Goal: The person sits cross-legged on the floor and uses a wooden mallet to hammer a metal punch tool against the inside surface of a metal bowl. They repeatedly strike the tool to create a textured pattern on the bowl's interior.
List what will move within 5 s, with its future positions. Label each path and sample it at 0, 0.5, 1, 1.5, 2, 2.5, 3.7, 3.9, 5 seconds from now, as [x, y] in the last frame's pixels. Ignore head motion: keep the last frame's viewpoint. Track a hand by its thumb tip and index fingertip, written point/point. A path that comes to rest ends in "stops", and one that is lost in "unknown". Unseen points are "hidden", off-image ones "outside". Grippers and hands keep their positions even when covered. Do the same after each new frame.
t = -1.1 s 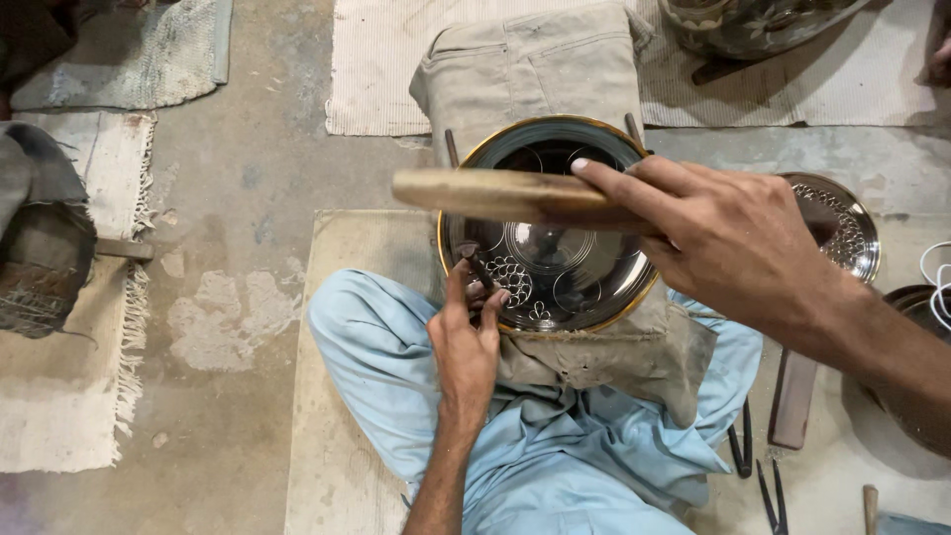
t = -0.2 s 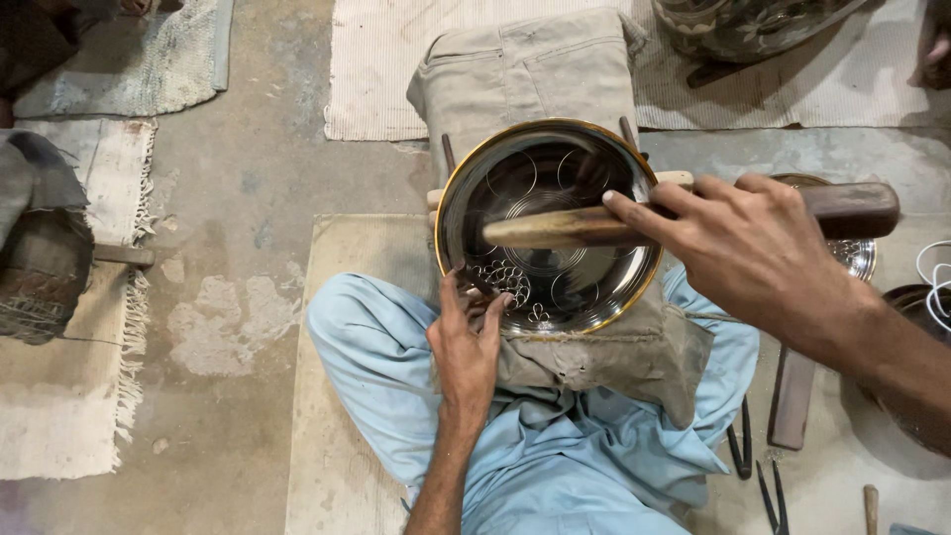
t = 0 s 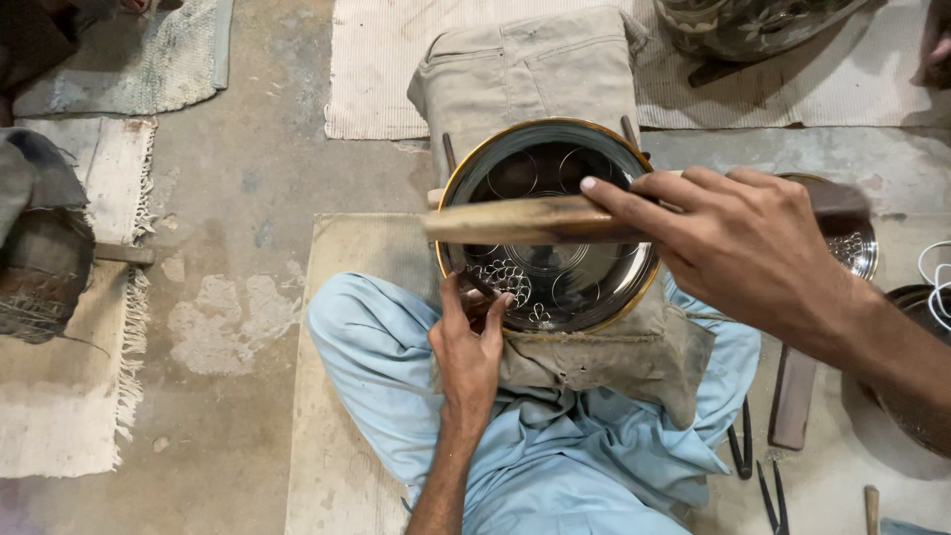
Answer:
wooden mallet: [642, 215] [666, 218] [670, 240] [669, 274] [708, 304] [710, 280] [677, 218] [691, 217] [672, 216]
metal punch tool: [474, 284] [484, 277] [511, 265] [542, 265] [551, 280] [505, 264] [487, 279] [490, 279] [526, 258]
left hand: [505, 298]/[469, 270] [509, 297]/[477, 260] [519, 301]/[505, 255] [532, 301]/[532, 253] [535, 306]/[553, 261] [520, 299]/[499, 253] [519, 298]/[488, 264] [522, 297]/[489, 263] [535, 295]/[517, 252]
right hand: [646, 230]/[595, 188] [669, 220]/[603, 193] [680, 270]/[648, 217] [699, 320]/[688, 257] [711, 349]/[739, 280] [710, 304]/[679, 252] [674, 228]/[625, 193] [679, 226]/[614, 204] [704, 269]/[689, 191]

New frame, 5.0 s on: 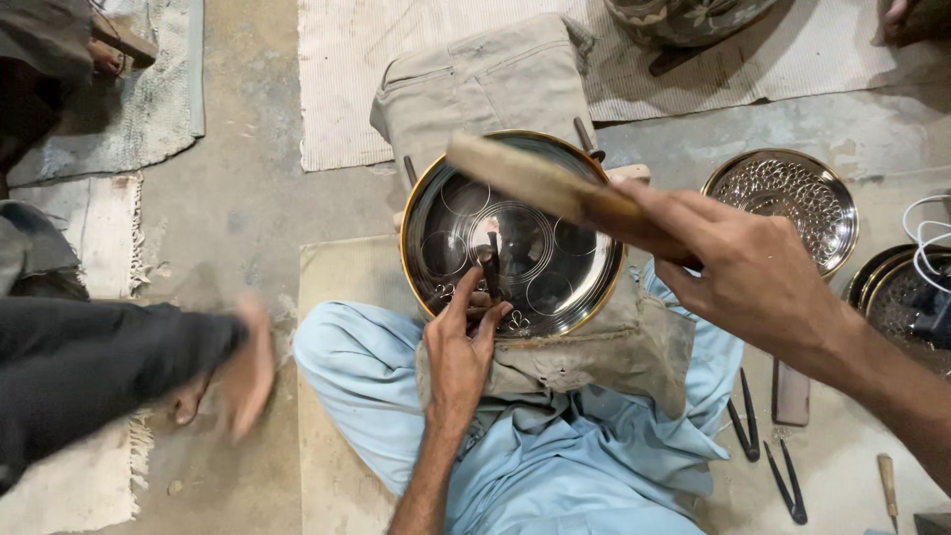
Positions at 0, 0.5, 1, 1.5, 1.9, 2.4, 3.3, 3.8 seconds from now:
wooden mallet: [617, 215] [628, 238] [668, 338] [641, 389] [639, 381] [666, 395] [684, 401] [671, 355]
metal punch tool: [489, 272] [510, 270] [543, 300] [545, 314] [547, 315] [565, 328] [540, 314] [541, 295]
left hand: [502, 307]/[479, 267] [511, 310]/[502, 264] [513, 325]/[542, 282] [507, 329]/[552, 300] [512, 326]/[555, 298] [509, 326]/[562, 312] [507, 327]/[548, 302] [521, 320]/[544, 277]
right hand: [657, 264]/[626, 190] [658, 302]/[649, 217] [666, 395]/[683, 319] [643, 449]/[661, 380] [629, 447]/[656, 390] [625, 439]/[670, 403] [625, 430]/[665, 400] [633, 413]/[665, 370]

